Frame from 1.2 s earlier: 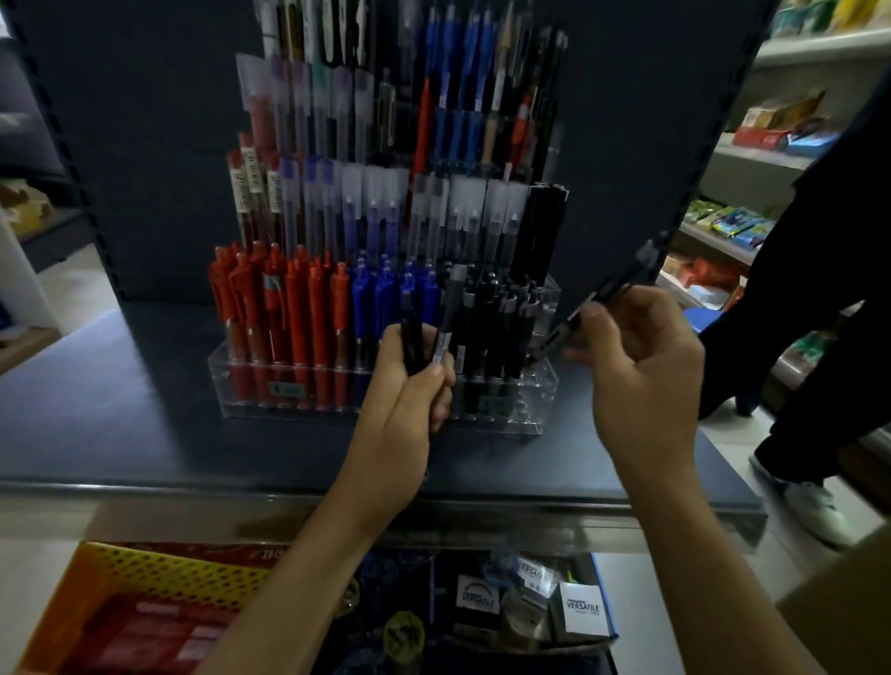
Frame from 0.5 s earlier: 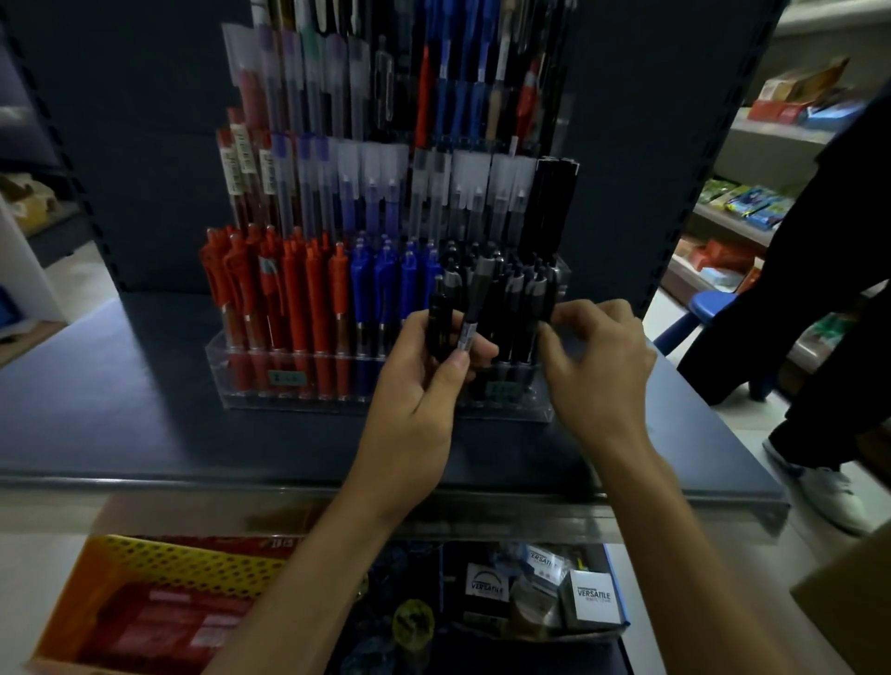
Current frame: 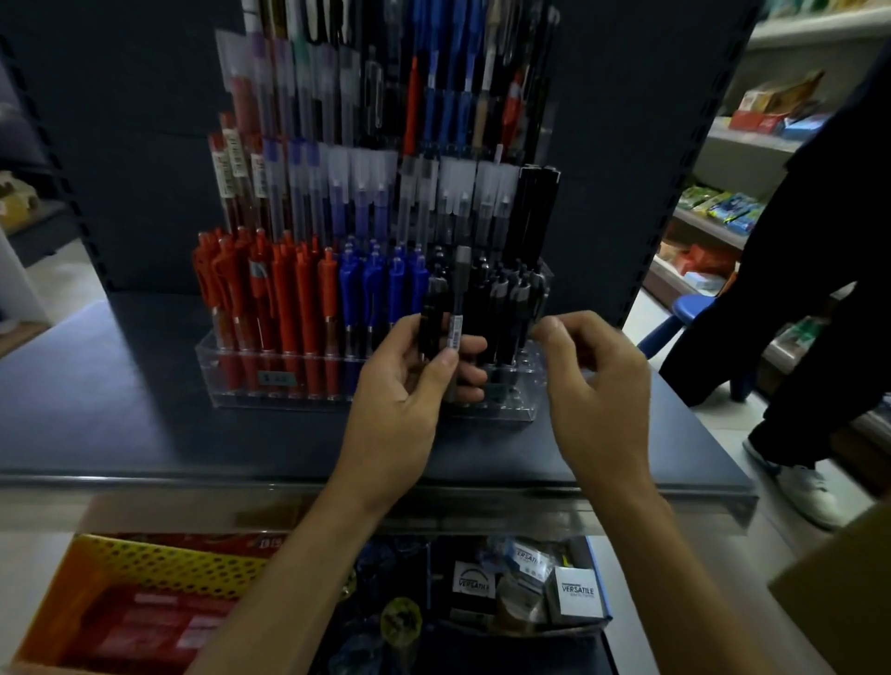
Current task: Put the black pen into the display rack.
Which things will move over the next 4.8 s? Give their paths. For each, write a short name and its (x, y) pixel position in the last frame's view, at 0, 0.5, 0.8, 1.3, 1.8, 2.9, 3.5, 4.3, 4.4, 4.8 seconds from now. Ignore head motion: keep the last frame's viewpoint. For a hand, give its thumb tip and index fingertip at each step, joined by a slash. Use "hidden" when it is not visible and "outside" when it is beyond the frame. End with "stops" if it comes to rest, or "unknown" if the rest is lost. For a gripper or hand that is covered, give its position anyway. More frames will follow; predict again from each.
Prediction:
black pen with grey clip: (457, 320) (488, 340) (537, 327) (572, 286) (534, 323) hidden hidden hidden hidden hidden
glossy black pen: (430, 334) (462, 368) (454, 348) (433, 329) (449, 330) (487, 349) (549, 318) (537, 324) (537, 328) (536, 338)
left hand: (452, 347)/(468, 333) (483, 370)/(496, 325) (473, 354)/(491, 321) (444, 333)/(457, 349) (441, 344)/(452, 339) (493, 373)/(491, 350) (479, 380)/(497, 353) (462, 398)/(486, 369) (465, 400)/(485, 369) (462, 402)/(483, 381)
right hand: (543, 321)/(532, 339) (483, 359)/(480, 330) (531, 333)/(528, 322) (561, 297)/(567, 291) (528, 329)/(531, 327) (490, 355)/(492, 359) (535, 325)/(548, 329) (531, 330)/(539, 331) (529, 336)/(537, 338) (531, 357)/(531, 345)

